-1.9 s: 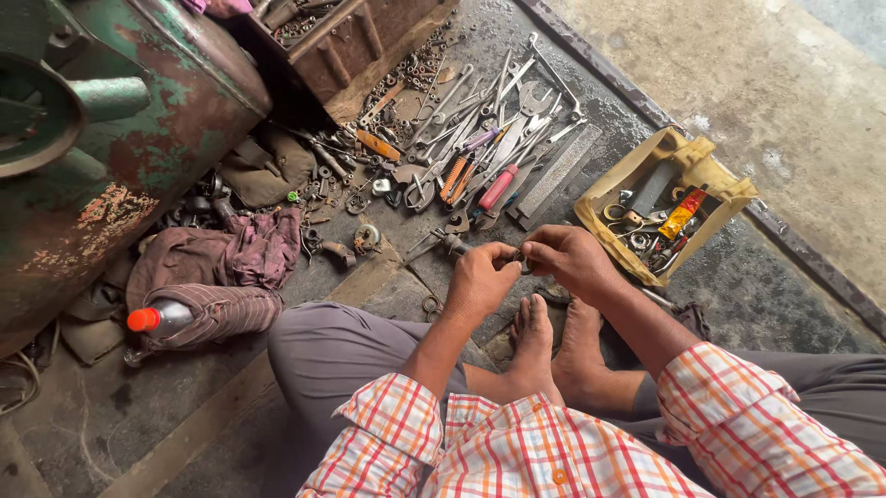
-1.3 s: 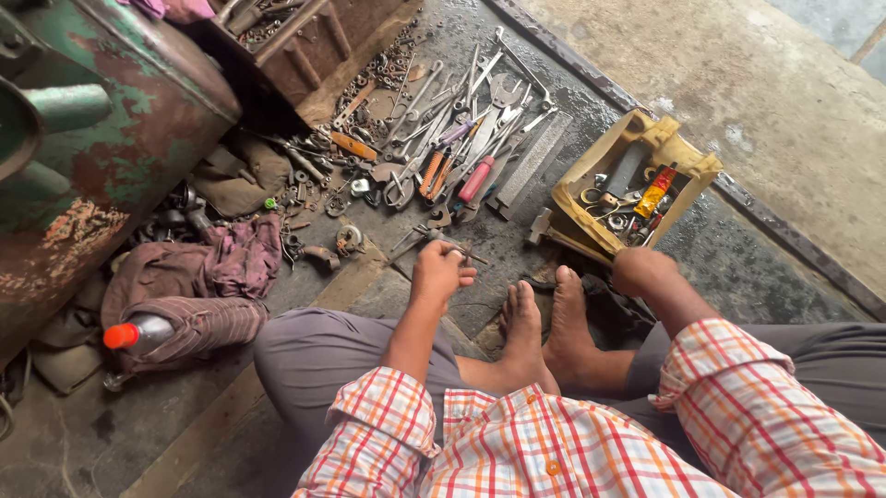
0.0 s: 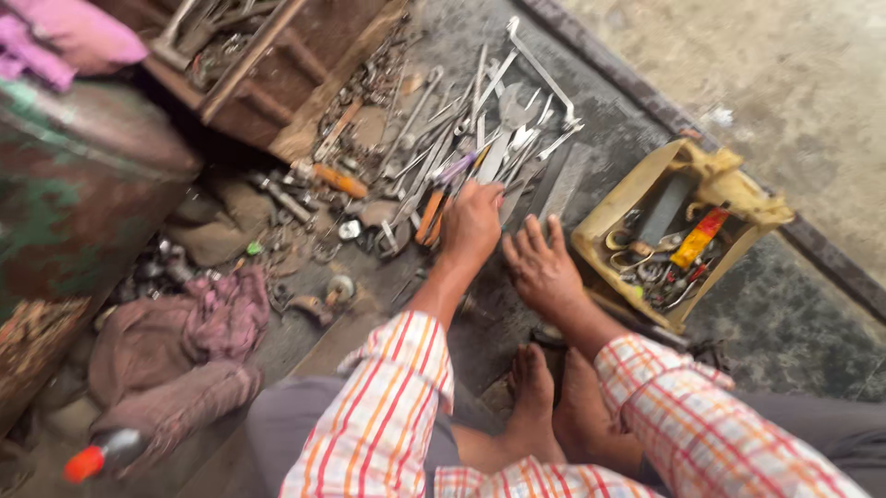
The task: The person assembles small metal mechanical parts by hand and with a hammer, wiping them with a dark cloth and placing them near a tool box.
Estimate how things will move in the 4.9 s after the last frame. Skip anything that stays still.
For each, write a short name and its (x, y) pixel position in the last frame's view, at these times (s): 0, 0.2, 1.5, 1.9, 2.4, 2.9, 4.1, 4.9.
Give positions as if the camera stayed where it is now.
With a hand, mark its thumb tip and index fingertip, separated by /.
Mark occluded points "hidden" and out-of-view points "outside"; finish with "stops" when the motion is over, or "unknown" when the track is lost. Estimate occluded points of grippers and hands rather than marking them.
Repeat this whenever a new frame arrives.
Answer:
small metal bearing ring: hidden hidden hidden (503, 391) (498, 389) (498, 385) (489, 377) (508, 388)
silver metal pliers: (512, 152) (519, 150) (518, 387) (560, 341) (566, 351) (547, 355) (545, 352) (550, 359)
left hand: (499, 198)/(499, 189) (512, 146)/(511, 152) (511, 401)/(514, 407) (508, 405)/(508, 377) (497, 391)/(505, 370) (497, 388)/(501, 368) (485, 374)/(491, 361) (510, 391)/(511, 373)
right hand: (515, 270)/(506, 235) (517, 270)/(506, 240) (515, 453)/(497, 436) (563, 426)/(570, 428) (589, 430)/(580, 398) (597, 431)/(566, 389) (567, 422)/(565, 393) (561, 415)/(585, 411)

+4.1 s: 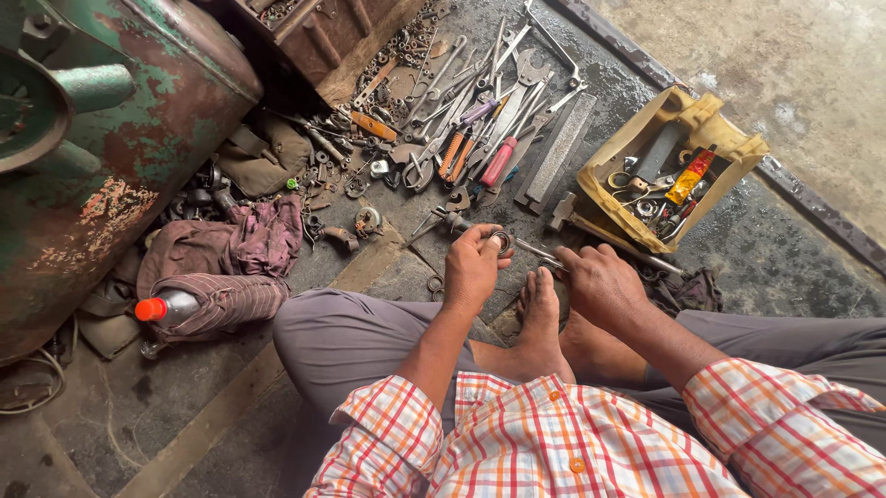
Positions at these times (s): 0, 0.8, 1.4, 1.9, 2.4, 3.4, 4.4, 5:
silver metal pliers: (547, 257) (552, 265) (556, 252) (558, 258) (544, 259) (543, 259) (569, 247) (545, 258)
left hand: (496, 237)/(501, 231) (517, 247)/(518, 234) (506, 245)/(514, 241) (495, 238)/(498, 232) (502, 240)/(505, 238) stops
right hand: (563, 278)/(562, 258) (558, 275)/(578, 276) (566, 271)/(577, 270) (569, 277)/(565, 259) (561, 278)/(555, 257) (561, 275)/(560, 260) (567, 266)/(569, 265) (567, 273)/(562, 255)

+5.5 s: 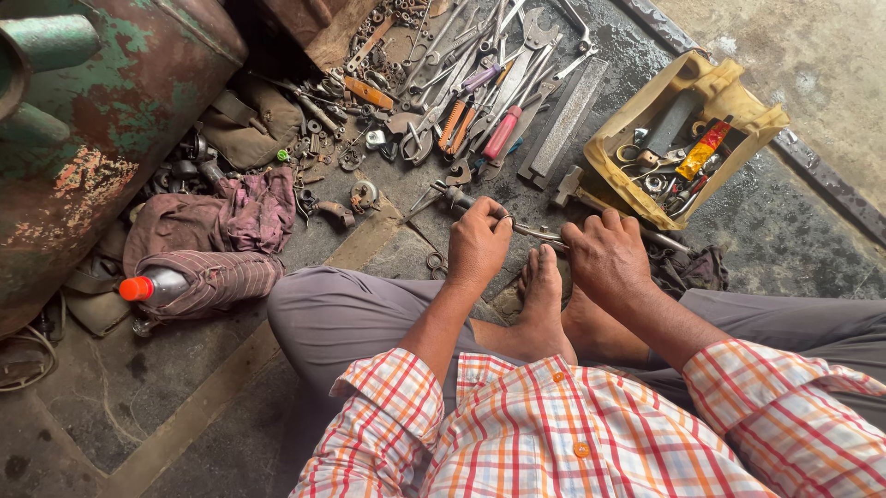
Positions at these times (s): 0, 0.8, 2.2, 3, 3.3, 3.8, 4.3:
silver metal pliers: (545, 235) (576, 232) (551, 233) (601, 217) (607, 207) (597, 210) (587, 215)
left hand: (509, 219)/(501, 219) (500, 217)/(503, 208) (514, 220)/(517, 207) (439, 239)/(438, 236) (443, 253)/(433, 240) (454, 246)/(435, 230) (452, 236)/(438, 217)
right hand: (573, 249)/(574, 240) (570, 249)/(582, 251) (572, 246)/(584, 242) (599, 230)/(619, 230) (607, 229)/(624, 223) (604, 233)/(620, 215) (603, 237)/(620, 221)

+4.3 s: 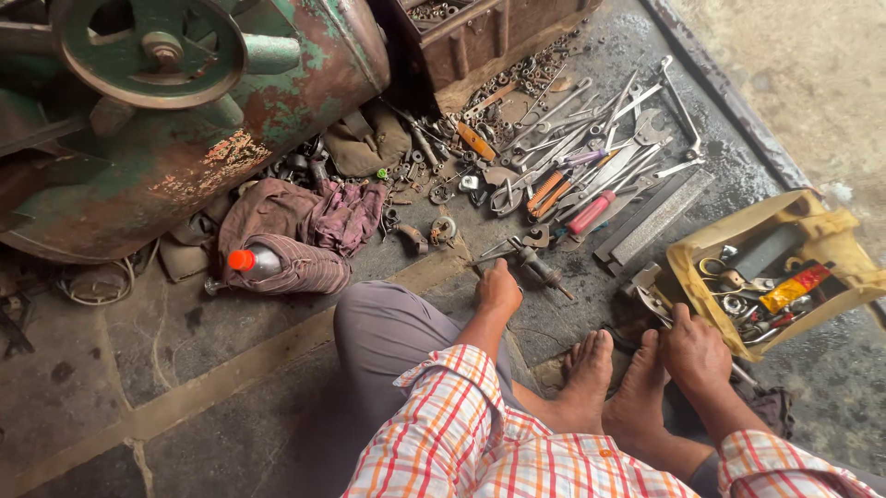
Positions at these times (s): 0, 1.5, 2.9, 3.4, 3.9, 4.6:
silver metal pliers: (656, 307) hidden hidden hidden (691, 352) hidden
left hand: (511, 286)/(503, 265) (348, 354)/(334, 343) (449, 447)/(442, 439) (436, 393)/(428, 383) (478, 335)/(470, 317) (550, 341)/(543, 328)
right hand: (658, 331)/(679, 321) (626, 347)/(612, 363) unknown

